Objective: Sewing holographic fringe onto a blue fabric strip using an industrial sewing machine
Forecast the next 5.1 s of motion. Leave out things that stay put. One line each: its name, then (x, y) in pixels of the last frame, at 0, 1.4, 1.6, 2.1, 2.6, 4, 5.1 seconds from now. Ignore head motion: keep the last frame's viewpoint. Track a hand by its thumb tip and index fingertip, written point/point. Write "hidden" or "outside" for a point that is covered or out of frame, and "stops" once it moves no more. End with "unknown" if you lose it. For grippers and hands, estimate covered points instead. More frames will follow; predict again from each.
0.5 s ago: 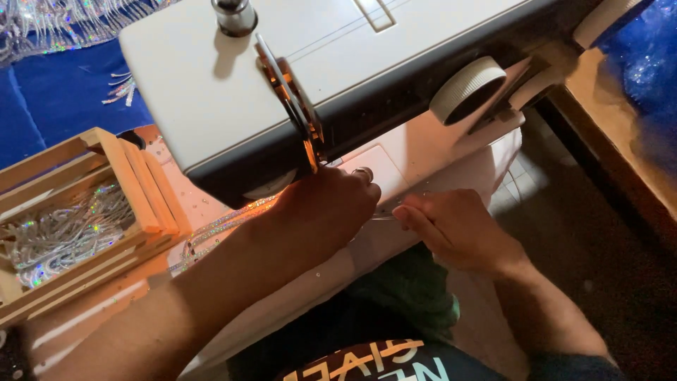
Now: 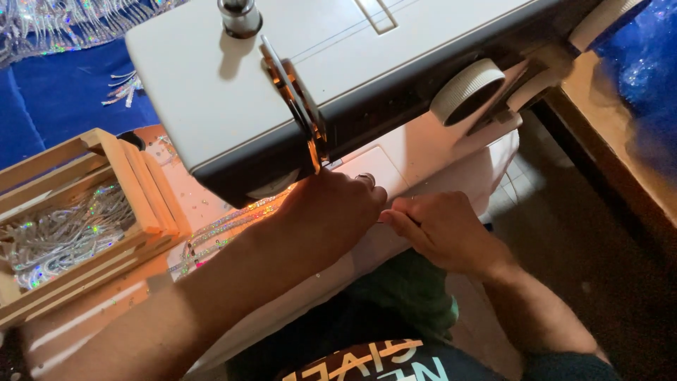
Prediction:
black thread snips: (407, 218) (439, 179) stops
left hand: (341, 215)/(356, 210) (158, 333)/(158, 327) (313, 312)/(304, 307) (359, 269)/(362, 244) (362, 258)/(368, 243) (361, 303)/(342, 303) (343, 249)/(342, 247)
right hand: (386, 205)/(399, 235) (386, 249)/(390, 223) (360, 254)/(369, 243) (372, 259)/(381, 258) (374, 266)/(372, 264) (360, 245)/(368, 251) (358, 262)/(356, 255)

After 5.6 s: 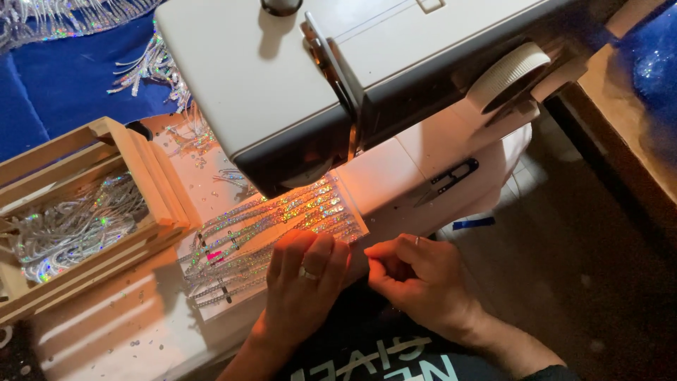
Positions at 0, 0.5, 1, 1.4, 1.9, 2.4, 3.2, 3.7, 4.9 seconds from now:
holographic silver fringe piece: (271, 239) (275, 237) (274, 238) (275, 236) (274, 234) (274, 236) (266, 232) (261, 222) (272, 230)
left hand: (343, 249)/(343, 245) (351, 245)/(353, 237) (352, 246)/(351, 242) (357, 243)/(358, 240) (367, 249)/(360, 241) (366, 248)/(361, 240) (342, 239)/(346, 232) (325, 216)/(326, 216) (304, 201)/(305, 197)
right hand: (374, 265)/(368, 257) (373, 266)/(368, 257) (372, 271)/(365, 262) (372, 269)/(370, 264) (374, 275)/(370, 264) (377, 261)/(374, 259) (366, 231)/(364, 242) (362, 231)/(364, 247) (283, 301)/(303, 300)

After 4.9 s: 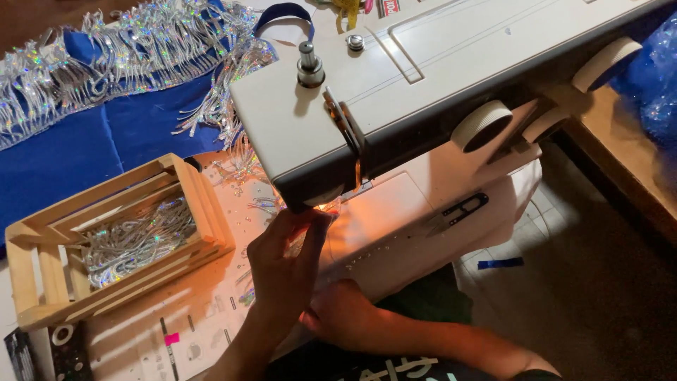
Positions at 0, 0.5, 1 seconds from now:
holographic silver fringe piece: (296, 246) (313, 224) (300, 225)
left hand: (324, 220)/(325, 218) (305, 218)/(307, 221) (293, 218)/(298, 220)
right hand: (302, 316)/(320, 318) (482, 352)/(488, 364) (322, 310)/(305, 253)

